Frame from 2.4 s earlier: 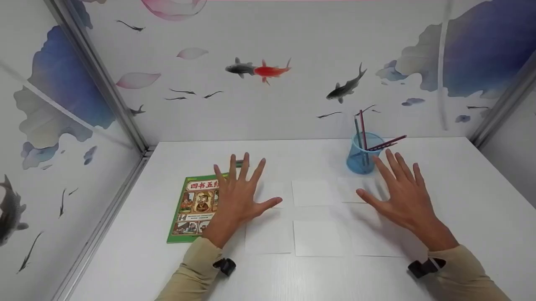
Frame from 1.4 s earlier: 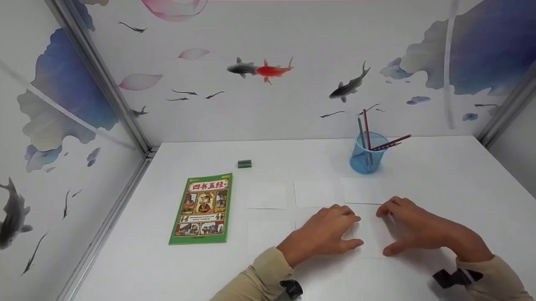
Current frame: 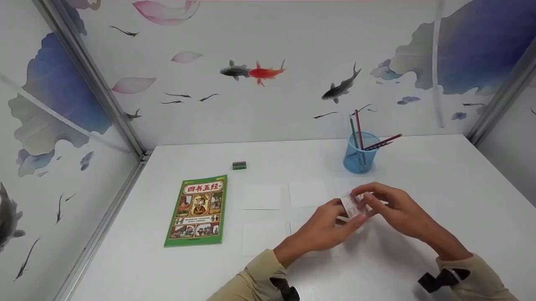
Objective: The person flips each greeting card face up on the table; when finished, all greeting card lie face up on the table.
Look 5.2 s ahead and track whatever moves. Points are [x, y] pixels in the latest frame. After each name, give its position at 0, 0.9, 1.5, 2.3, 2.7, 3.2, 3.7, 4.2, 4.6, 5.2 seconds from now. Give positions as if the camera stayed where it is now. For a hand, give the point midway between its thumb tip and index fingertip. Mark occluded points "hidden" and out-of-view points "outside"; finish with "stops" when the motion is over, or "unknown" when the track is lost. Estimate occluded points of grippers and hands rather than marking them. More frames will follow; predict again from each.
greeting card with pink carnations: [358, 206] [360, 224] [368, 232] [368, 231] [363, 237] stops
greeting card reading 桃李满天下: [315, 239] [315, 239] [315, 239] [315, 239] [315, 239] [315, 239] [315, 239] [315, 227] [309, 198] [317, 205]
left hand: [366, 215] [353, 213] [356, 230] [350, 236] [315, 236] [316, 238] [316, 237] [316, 226] [318, 201] [308, 200]
right hand: [360, 196] [357, 202] [367, 220] [365, 219] [339, 222] [321, 232] [325, 233] [322, 213] [319, 200] [325, 197]

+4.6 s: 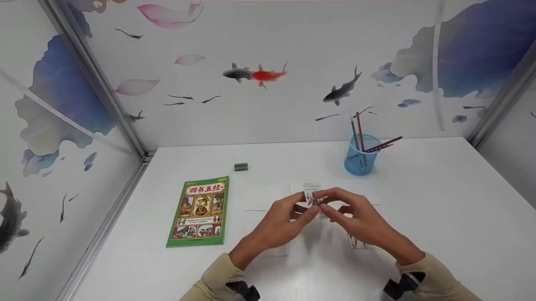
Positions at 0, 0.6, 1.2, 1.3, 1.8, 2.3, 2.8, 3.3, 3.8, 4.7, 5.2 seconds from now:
greeting card reading 桃李满天下: [312, 199] [319, 206] [316, 229] [318, 229] [318, 233] stops
greeting card with plum blossoms: [271, 243] [271, 243] [271, 243] [271, 243] [271, 243] [271, 243] [271, 243] [271, 243] [268, 224] [271, 203] [268, 194]
left hand: [320, 202] [309, 201] [313, 216] [313, 220] [312, 229] [292, 224] [272, 239] [269, 242] [272, 219] [266, 202] [262, 195]
right hand: [321, 202] [326, 199] [326, 219] [327, 221] [328, 226] [326, 225] [292, 229] [275, 238] [276, 214] [280, 192] [285, 195]

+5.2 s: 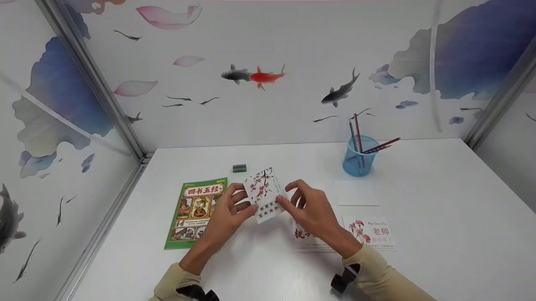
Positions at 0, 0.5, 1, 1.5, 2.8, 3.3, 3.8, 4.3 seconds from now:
greeting card with plum blossoms: [266, 195] [263, 226] [263, 230] stops
greeting card reading 老师您辛苦了: [357, 193] [357, 193] [357, 193] [357, 193] [357, 193] [352, 190] [349, 186] [336, 176]
left hand: [260, 196] [265, 210] [267, 230] [278, 219] [343, 205] [343, 204] [347, 201] [340, 189]
right hand: [284, 197] [275, 214] [278, 233] [303, 214] [364, 195] [366, 192] [369, 177] [343, 189]

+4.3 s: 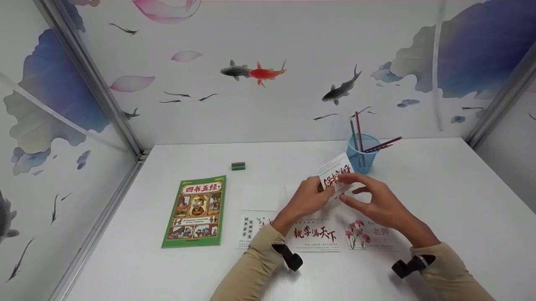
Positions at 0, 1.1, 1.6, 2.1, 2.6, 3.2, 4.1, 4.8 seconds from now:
greeting card reading 老师您辛苦了: [337, 175] [344, 192] [352, 182] [353, 189] [356, 193] [355, 192] [360, 191] [360, 191]
left hand: [340, 188] [342, 177] [342, 182] [346, 195] [351, 201] [344, 199] [297, 199] [300, 196]
right hand: [343, 188] [355, 175] [367, 178] [367, 188] [367, 193] [367, 192] [324, 192] [321, 184]

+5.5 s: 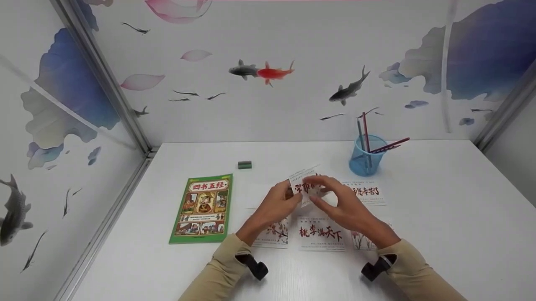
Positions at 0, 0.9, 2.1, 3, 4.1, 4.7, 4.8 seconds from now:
greeting card reading 师恩难忘: [307, 183] [318, 181] [315, 189] [315, 193] [322, 191] stops
left hand: [309, 188] [309, 182] [308, 197] [309, 204] [258, 196] [261, 202] [262, 203]
right hand: [311, 190] [331, 174] [330, 193] [331, 195] [292, 195] [279, 196] [279, 196]

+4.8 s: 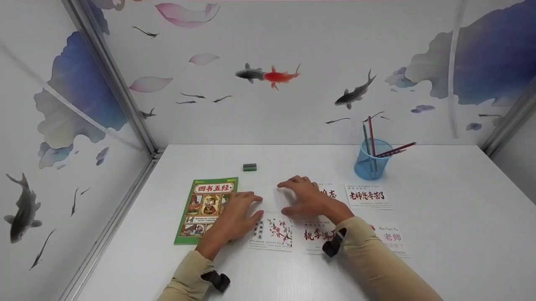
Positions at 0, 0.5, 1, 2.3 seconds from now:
greeting card with sunflowers: [271, 199] [272, 197] [276, 201] [272, 184]
left hand: [267, 206] [266, 205] [273, 202] [273, 191]
right hand: [283, 199] [282, 196] [287, 185] [287, 191]

